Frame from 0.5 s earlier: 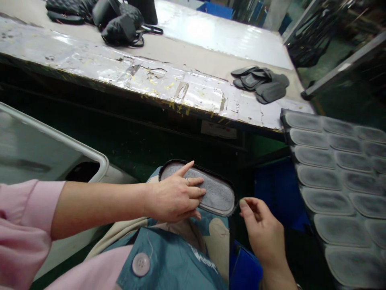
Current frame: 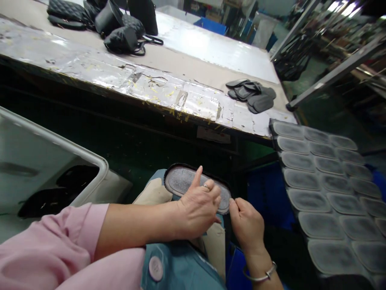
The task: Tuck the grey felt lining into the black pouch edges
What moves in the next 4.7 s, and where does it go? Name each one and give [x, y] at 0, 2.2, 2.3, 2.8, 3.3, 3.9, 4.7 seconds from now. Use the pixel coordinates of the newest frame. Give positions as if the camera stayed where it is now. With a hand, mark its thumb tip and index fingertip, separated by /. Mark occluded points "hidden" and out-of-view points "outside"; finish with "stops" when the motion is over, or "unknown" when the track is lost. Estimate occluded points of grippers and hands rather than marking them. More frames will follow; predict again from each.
left hand: [224, 220]/[219, 203] [160, 176]/[163, 167] [168, 178]/[168, 170] [166, 172]/[160, 183] [168, 172]/[161, 181] [165, 173]/[161, 181] [172, 173]/[165, 181]
right hand: [233, 201]/[236, 214] [227, 199]/[234, 184] [211, 195]/[214, 178] [191, 190]/[182, 179] [190, 189]/[182, 180] [176, 170]/[189, 173] [177, 171]/[186, 175]

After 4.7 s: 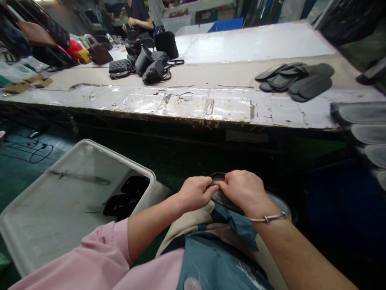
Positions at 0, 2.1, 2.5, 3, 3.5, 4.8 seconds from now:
black oval pouch with grey felt lining: [251, 201] [243, 200] [244, 199] [246, 199] [246, 198] [242, 197]
left hand: [215, 184]/[209, 192] [212, 179]/[211, 174] [212, 179]/[212, 174] [212, 179]/[211, 175] [257, 223]/[266, 200] [277, 249]/[288, 219]
right hand: [220, 181]/[229, 185] [296, 213]/[275, 202] [298, 211]/[277, 200] [299, 213]/[287, 205] [295, 214]/[296, 225] [294, 214]/[311, 232]

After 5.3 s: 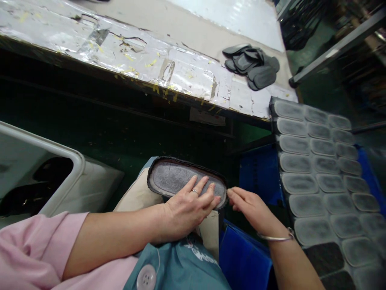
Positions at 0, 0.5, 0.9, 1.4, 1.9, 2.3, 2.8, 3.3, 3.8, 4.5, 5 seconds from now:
black oval pouch with grey felt lining: [188, 182] [190, 183] [191, 185] [193, 187] [193, 188] [192, 188] [190, 186] [191, 184] stops
left hand: [207, 213]/[222, 199] [212, 222]/[226, 192] [195, 177]/[201, 155] [198, 185]/[202, 163] [198, 185]/[201, 163] [198, 185]/[201, 163] [199, 184]/[202, 163] [198, 183]/[200, 162] stops
right hand: [228, 193]/[227, 203] [220, 196]/[221, 184] [230, 185]/[215, 172] [229, 191]/[219, 183] [230, 188]/[222, 187] [230, 187]/[227, 195] [225, 184]/[223, 194] [225, 190]/[223, 190] [222, 189]/[225, 199] [223, 195]/[224, 193] [223, 191]/[228, 195]

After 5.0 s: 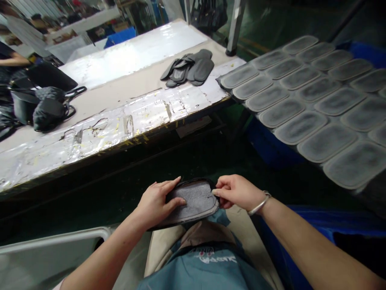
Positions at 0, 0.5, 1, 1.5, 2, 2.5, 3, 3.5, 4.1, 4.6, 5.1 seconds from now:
left hand: [184, 199]/[181, 178] [183, 198]/[178, 171] [201, 221]/[215, 205] [203, 221]/[216, 204] [203, 222]/[215, 205] [203, 223]/[214, 205] [205, 229]/[213, 206] [199, 223]/[213, 215] [202, 230]/[211, 215] [217, 203]/[211, 197] [214, 205]/[211, 192]
right hand: [212, 192]/[220, 193] [215, 204]/[221, 210] [221, 199]/[224, 209] [219, 201]/[227, 213] [220, 200]/[233, 213] [223, 202]/[227, 216] [217, 205]/[222, 218] [218, 209]/[226, 221] [217, 207]/[225, 220] [214, 210]/[222, 223] [218, 209]/[224, 221]

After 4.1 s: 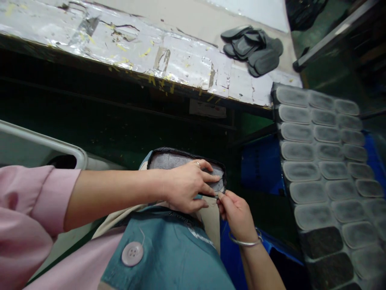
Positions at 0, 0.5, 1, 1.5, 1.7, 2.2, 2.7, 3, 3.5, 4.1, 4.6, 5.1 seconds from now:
left hand: [206, 205]/[216, 198] [223, 191]/[219, 183] [217, 191]/[219, 179] [218, 193]/[220, 181] [218, 194]/[220, 181] [215, 190]/[219, 178] [214, 188]/[218, 179] [212, 188]/[218, 179] [211, 188]/[219, 178] [178, 140]/[179, 123] [141, 159]/[152, 154] [155, 166]/[155, 153]

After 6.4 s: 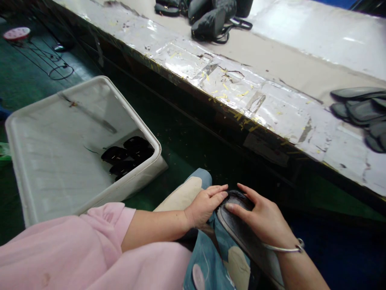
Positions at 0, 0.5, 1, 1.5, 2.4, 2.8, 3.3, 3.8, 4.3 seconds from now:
left hand: [227, 193]/[231, 187] [227, 193]/[229, 187] [231, 195]/[229, 194] [231, 194]/[225, 196] [235, 199]/[226, 196] [233, 192]/[224, 196] [232, 199]/[227, 195] [229, 193]/[224, 195] [237, 198]/[236, 186]
right hand: [230, 202]/[238, 184] [264, 228]/[272, 200] [305, 273]/[287, 248] [304, 276]/[284, 250] [295, 273]/[276, 260] [293, 272]/[275, 269] [291, 271]/[277, 268] [298, 274]/[276, 267] [303, 273]/[294, 255]

